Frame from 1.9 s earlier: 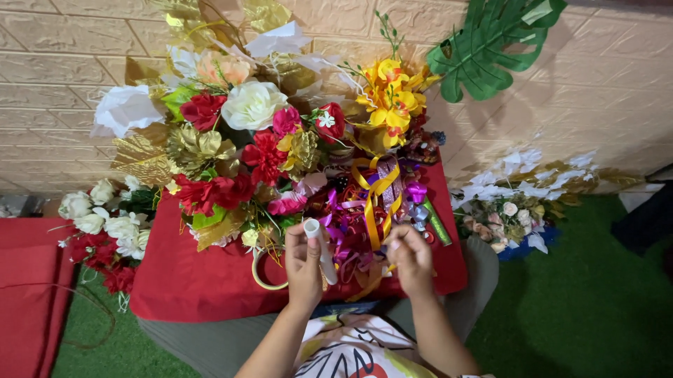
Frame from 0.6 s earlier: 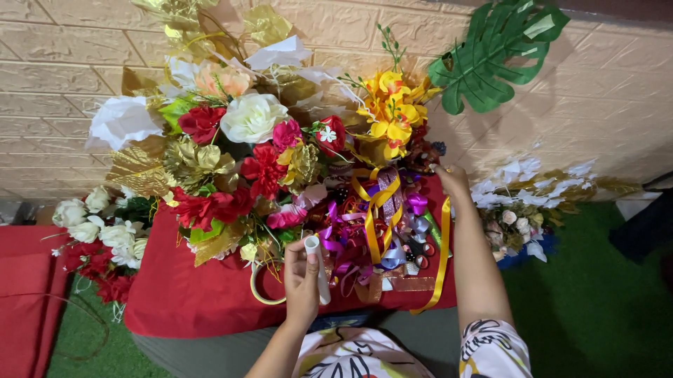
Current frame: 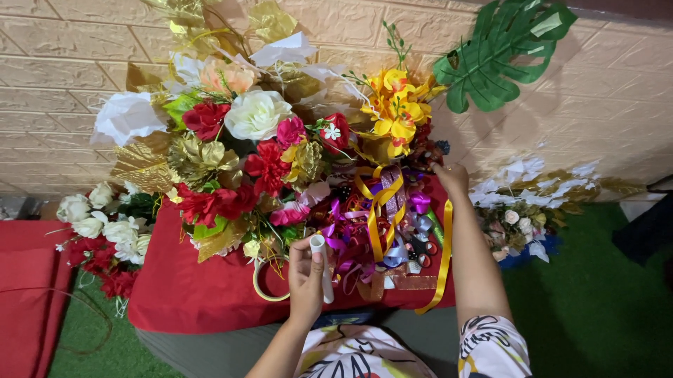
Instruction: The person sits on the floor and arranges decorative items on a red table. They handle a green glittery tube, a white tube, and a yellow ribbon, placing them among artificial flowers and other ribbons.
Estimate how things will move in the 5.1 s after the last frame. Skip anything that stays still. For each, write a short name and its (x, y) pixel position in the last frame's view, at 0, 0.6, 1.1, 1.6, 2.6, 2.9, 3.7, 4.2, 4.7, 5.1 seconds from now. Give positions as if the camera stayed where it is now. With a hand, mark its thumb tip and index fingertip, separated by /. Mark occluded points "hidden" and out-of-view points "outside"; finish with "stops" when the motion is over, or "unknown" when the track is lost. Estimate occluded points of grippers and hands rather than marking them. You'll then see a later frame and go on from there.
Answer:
white tube: (323, 269) (328, 279) (345, 284) (349, 279) (348, 265) (351, 266) (357, 263) (358, 263) (360, 265) (361, 271)
yellow satin ribbon: (446, 260) (450, 248) (407, 258) (381, 257) (371, 292) (376, 294) (376, 284) (378, 284) (376, 288) (375, 292)
left hand: (317, 254)/(318, 244) (321, 255)/(326, 242) (365, 259)/(369, 247) (375, 269)/(370, 276) (350, 279)/(353, 252) (362, 270)/(363, 268) (356, 265)/(365, 277) (356, 265)/(360, 282) (362, 269)/(366, 282) (366, 272)/(368, 286)
right hand: (433, 164)/(447, 175) (464, 151)/(448, 167) (450, 201)/(418, 214) (428, 234)/(376, 217) (377, 262)/(374, 252) (368, 272)/(363, 257) (372, 268)/(369, 251) (374, 268)/(370, 252) (371, 272)/(366, 255) (370, 273)/(369, 268)

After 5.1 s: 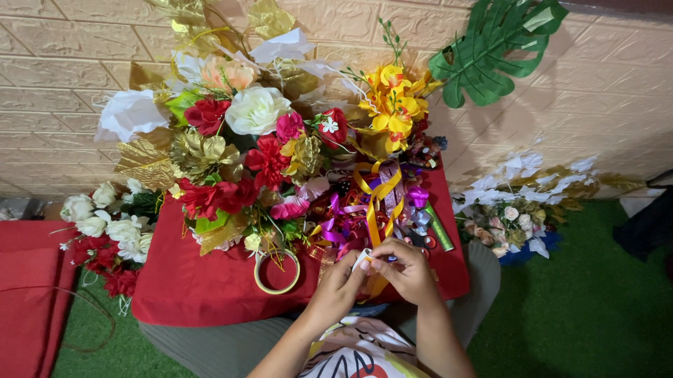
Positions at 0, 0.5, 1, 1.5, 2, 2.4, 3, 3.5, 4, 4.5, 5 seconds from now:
white tube: (362, 260) (364, 267) (366, 267) (366, 266) (351, 304) (365, 283) (365, 272) (359, 258) (347, 246) (343, 243) (331, 264)
yellow satin ribbon: (376, 281) (377, 283) (378, 284) (378, 279) (375, 280) (367, 267) (361, 260) (350, 247) (341, 240) (338, 235) (334, 238)
left hand: (367, 261)/(370, 276) (371, 269)/(373, 281) (370, 269)/(375, 282) (369, 267)/(379, 282) (368, 272)/(389, 285) (373, 275)/(383, 286) (375, 272)/(366, 287) (366, 259)/(356, 276) (354, 247)/(356, 257) (348, 241)/(351, 254) (344, 241)/(344, 258)
right hand: (371, 263)/(370, 258) (377, 269)/(375, 269) (378, 267)/(375, 268) (380, 268)/(377, 263) (374, 260)/(370, 260) (378, 255)/(373, 252) (375, 271)/(378, 272) (424, 194)/(424, 204) (432, 162)/(436, 170) (436, 164)/(435, 166) (395, 207)/(394, 204)

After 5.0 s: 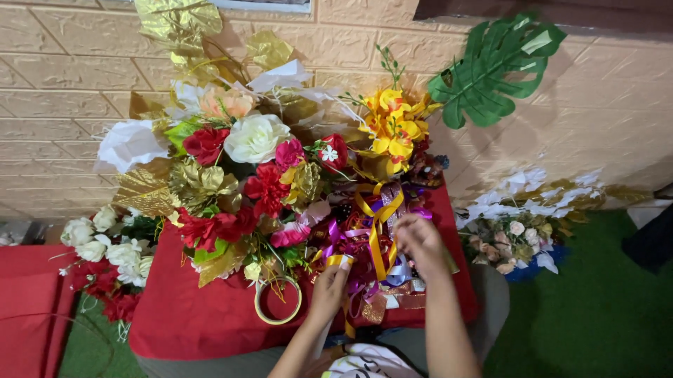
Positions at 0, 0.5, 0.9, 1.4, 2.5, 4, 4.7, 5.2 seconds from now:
white tube: (333, 289) (352, 280) (353, 281) (355, 282) (353, 278) (352, 275) (356, 279) (357, 281)
yellow satin ribbon: (335, 261) (345, 270) (346, 271) (347, 271) (343, 269) (343, 268) (346, 271) (346, 273)
left hand: (346, 265)/(347, 282) (360, 279)/(362, 289) (362, 281)/(358, 296) (362, 281)/(360, 296) (359, 279)/(352, 297) (358, 278)/(353, 295) (361, 282)/(357, 299) (365, 287)/(349, 304)
right hand: (398, 230)/(397, 226) (364, 271)/(369, 252) (363, 274)/(369, 252) (365, 275)/(372, 252) (364, 273)/(366, 275) (362, 272)/(374, 271) (366, 278)/(367, 261) (366, 280)/(366, 275)

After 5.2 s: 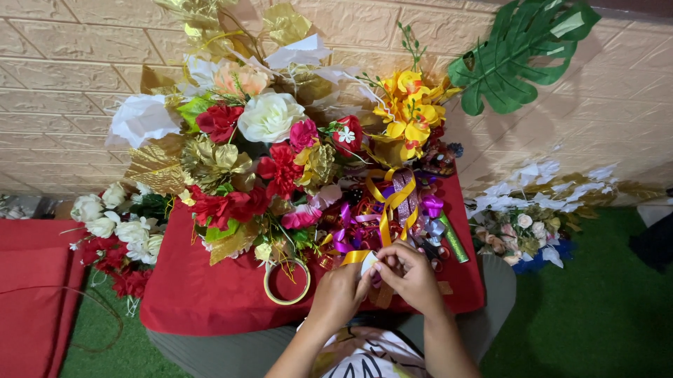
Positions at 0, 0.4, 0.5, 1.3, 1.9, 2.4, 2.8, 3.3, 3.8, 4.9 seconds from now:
white tube: (367, 266) (352, 279) (352, 280) (365, 270) (367, 269) (371, 273) (373, 276) (355, 275) (350, 272) (342, 268)
yellow satin ribbon: (356, 257) (355, 260) (355, 261) (360, 257) (363, 258) (365, 254) (363, 264) (362, 270) (356, 266) (365, 259)
left hand: (375, 272)/(358, 288) (375, 272)/(360, 281) (374, 272)/(363, 275) (373, 271)/(371, 283) (374, 272)/(374, 283) (381, 281)/(376, 241) (378, 285)/(379, 254) (375, 277)/(390, 266) (368, 271)/(377, 263) (348, 268)/(336, 256)
right hand: (376, 265)/(376, 260) (373, 263)/(377, 266) (371, 260)/(378, 269) (379, 267)/(376, 262) (379, 267)/(376, 263) (388, 263)/(385, 263) (395, 261)/(390, 261) (404, 254)/(399, 244) (381, 265)/(383, 263) (389, 268)/(384, 261)

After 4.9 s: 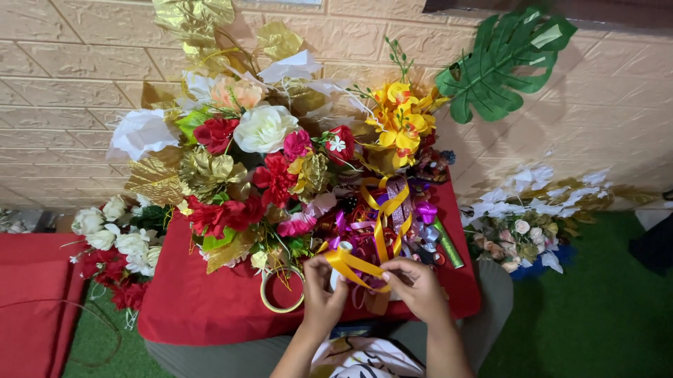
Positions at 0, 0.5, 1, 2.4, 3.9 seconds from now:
white tube: (338, 275) (332, 286) (329, 293) (334, 305) (342, 297)
yellow satin ribbon: (360, 266) (367, 263) (379, 264) (384, 278) (388, 279)
left hand: (343, 275)/(331, 263) (336, 269)/(341, 260) (329, 269)/(334, 252) (342, 285)/(343, 278) (350, 282)/(356, 271)
right hand: (384, 275)/(379, 267) (402, 273)/(395, 264) (434, 273)/(425, 268) (434, 280)/(428, 282) (424, 280)/(420, 280)

